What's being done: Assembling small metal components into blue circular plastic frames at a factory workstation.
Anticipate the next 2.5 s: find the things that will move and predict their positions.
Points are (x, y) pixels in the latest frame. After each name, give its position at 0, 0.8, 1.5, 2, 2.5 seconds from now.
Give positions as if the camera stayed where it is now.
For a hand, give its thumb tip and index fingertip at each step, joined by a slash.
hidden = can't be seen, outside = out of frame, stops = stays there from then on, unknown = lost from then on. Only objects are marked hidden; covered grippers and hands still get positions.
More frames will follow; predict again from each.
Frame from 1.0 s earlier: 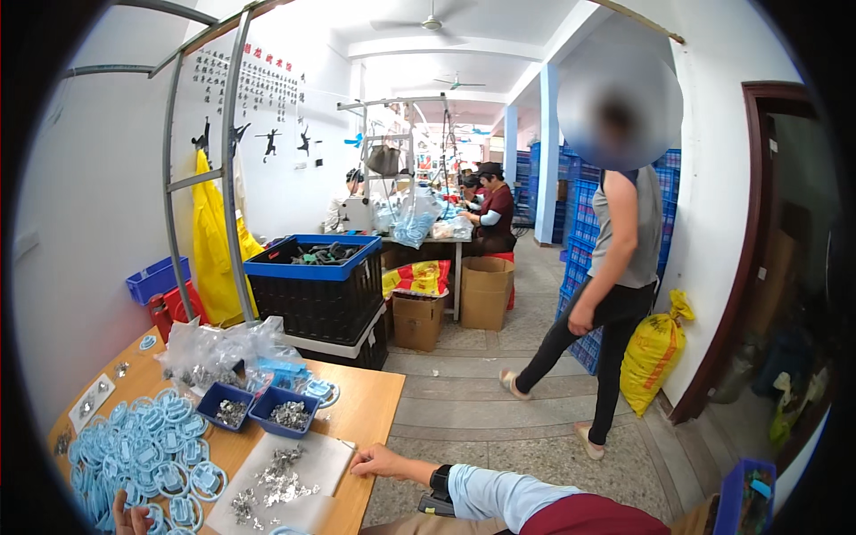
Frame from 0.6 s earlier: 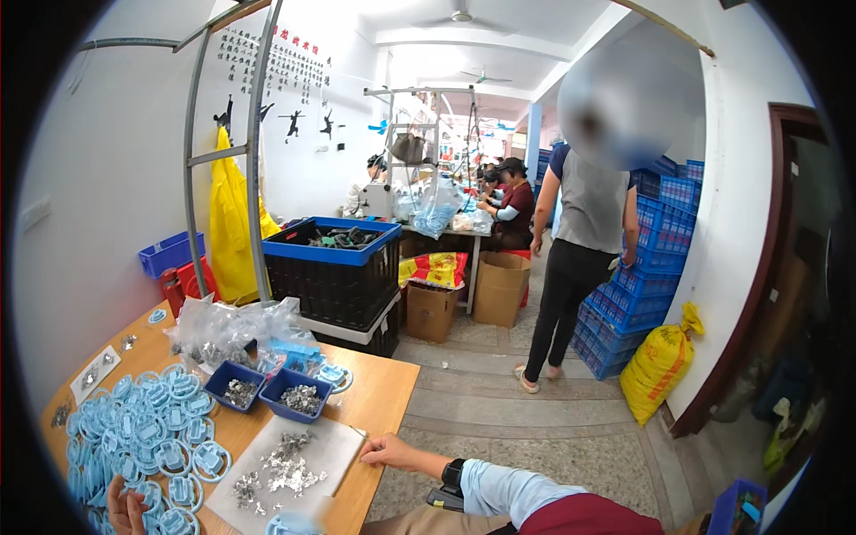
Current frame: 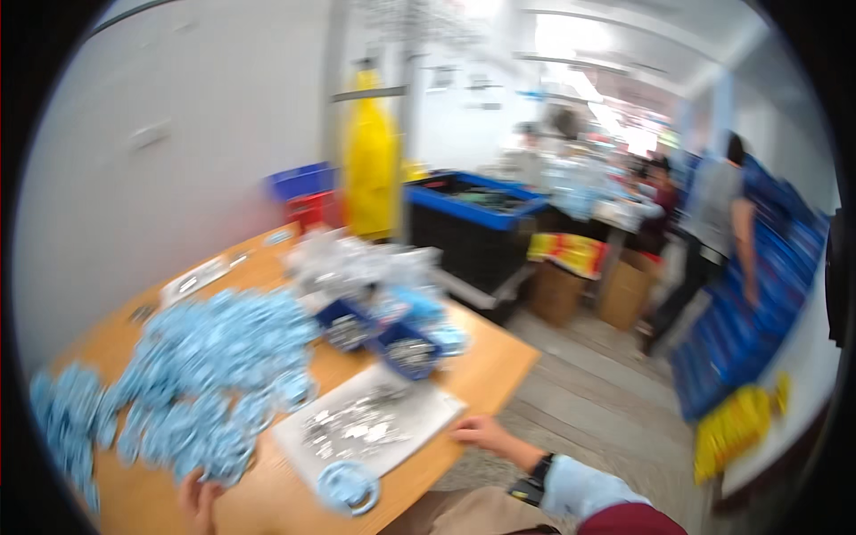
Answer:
left hand: (210, 484)/(203, 466) outside outside unknown
right hand: (455, 435)/(454, 436) (424, 439)/(421, 435) (440, 460)/(432, 442) (438, 451)/(435, 445) unknown

